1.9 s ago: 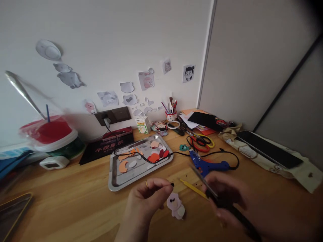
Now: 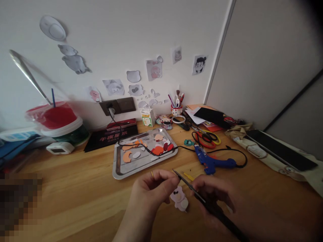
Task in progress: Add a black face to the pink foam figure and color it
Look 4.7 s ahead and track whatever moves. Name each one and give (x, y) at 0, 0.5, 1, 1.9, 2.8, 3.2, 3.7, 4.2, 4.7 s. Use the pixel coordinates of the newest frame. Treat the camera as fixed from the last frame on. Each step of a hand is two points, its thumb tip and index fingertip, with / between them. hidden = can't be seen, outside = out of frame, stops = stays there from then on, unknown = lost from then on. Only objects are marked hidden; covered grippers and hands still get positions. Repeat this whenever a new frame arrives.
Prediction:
black-handled scissors: (200, 198) (200, 197) (203, 197) (202, 198) (202, 197) (207, 195) (203, 192) stops
right hand: (199, 228)/(194, 205) (198, 225)/(192, 201) (201, 218)/(194, 202) (200, 222)/(193, 204) (202, 224)/(195, 206) (204, 217)/(196, 199) (206, 200)/(200, 186) (208, 202)/(200, 188) (210, 202)/(200, 188)

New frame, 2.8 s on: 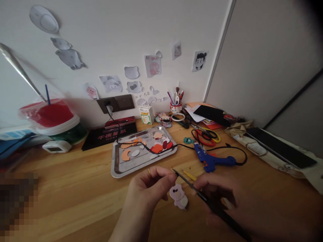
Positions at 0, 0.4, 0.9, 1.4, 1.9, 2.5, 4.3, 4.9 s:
black-handled scissors: (202, 196) (207, 193) (205, 190) (206, 190) (207, 190) (206, 189) (210, 193) (209, 194)
tiny black foam dot: (177, 174) (177, 174) (175, 174) (176, 174) (176, 174) (176, 174) (179, 182) (179, 180)
right hand: (202, 223)/(195, 205) (204, 216)/(196, 198) (206, 199)/(200, 184) (208, 200)/(200, 187) (210, 200)/(200, 186) (212, 199)/(201, 186) (216, 196)/(204, 187) (218, 194)/(207, 189)

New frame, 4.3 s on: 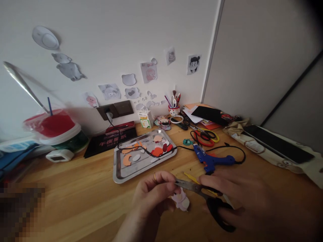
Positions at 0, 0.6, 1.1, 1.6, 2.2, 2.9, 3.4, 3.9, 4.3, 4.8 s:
black-handled scissors: (205, 193) (205, 193) (209, 193) (206, 195) (203, 198) (219, 176) (261, 178) (262, 180) stops
yellow tweezers: (192, 179) (192, 179) (192, 179) (192, 179) (192, 179) (192, 179) (192, 179) (192, 179) (203, 172) (199, 173)
tiny black foam dot: (176, 184) (176, 182) (176, 178) (174, 176) (174, 178) hidden hidden hidden (185, 174) (185, 174)
left hand: (177, 180)/(175, 182) (178, 180)/(175, 182) (176, 181)/(174, 184) (176, 178)/(171, 184) (177, 182)/(175, 182) (173, 177)/(175, 178) (185, 175)/(186, 180) (185, 173)/(187, 178) (174, 169)/(176, 170) (163, 178)/(165, 179)
right hand: (214, 195)/(201, 188) (215, 194)/(204, 189) (214, 206)/(201, 190) unknown

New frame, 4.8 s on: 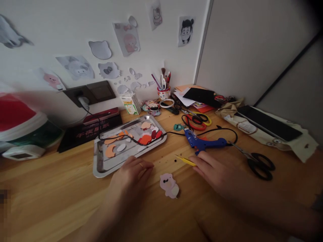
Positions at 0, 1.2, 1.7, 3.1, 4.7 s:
yellow tweezers: (189, 162) (190, 169) (182, 168) (180, 164) (139, 214)
blue hot glue gun: (199, 143) (199, 143) (199, 143) (199, 143) (235, 111)
tiny black foam dot: (175, 161) (175, 161) (162, 151) (165, 148) (147, 158)
left hand: (150, 167)/(154, 168) (151, 171)/(155, 172) (187, 168)/(195, 172) (172, 170)/(178, 167) (151, 183)/(160, 193)
right hand: (200, 168)/(189, 160) (201, 174)/(190, 167) (196, 175)/(185, 165) (195, 167)/(185, 158) (216, 121)/(216, 116)

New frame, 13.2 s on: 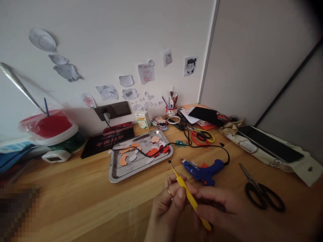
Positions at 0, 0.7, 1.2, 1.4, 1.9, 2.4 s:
yellow tweezers: (191, 198) (203, 203) (194, 199) (191, 198) stops
tiny black foam dot: (170, 161) (181, 185) (176, 187) stops
left hand: (185, 190)/(194, 197) (168, 230)/(179, 212) (178, 227)/(182, 209) (177, 228)/(182, 209) (178, 232)/(183, 211) (178, 232)/(184, 211)
right hand: (191, 210)/(181, 215) (221, 215)/(201, 203) (216, 214)/(195, 196) (214, 211)/(194, 194) stops

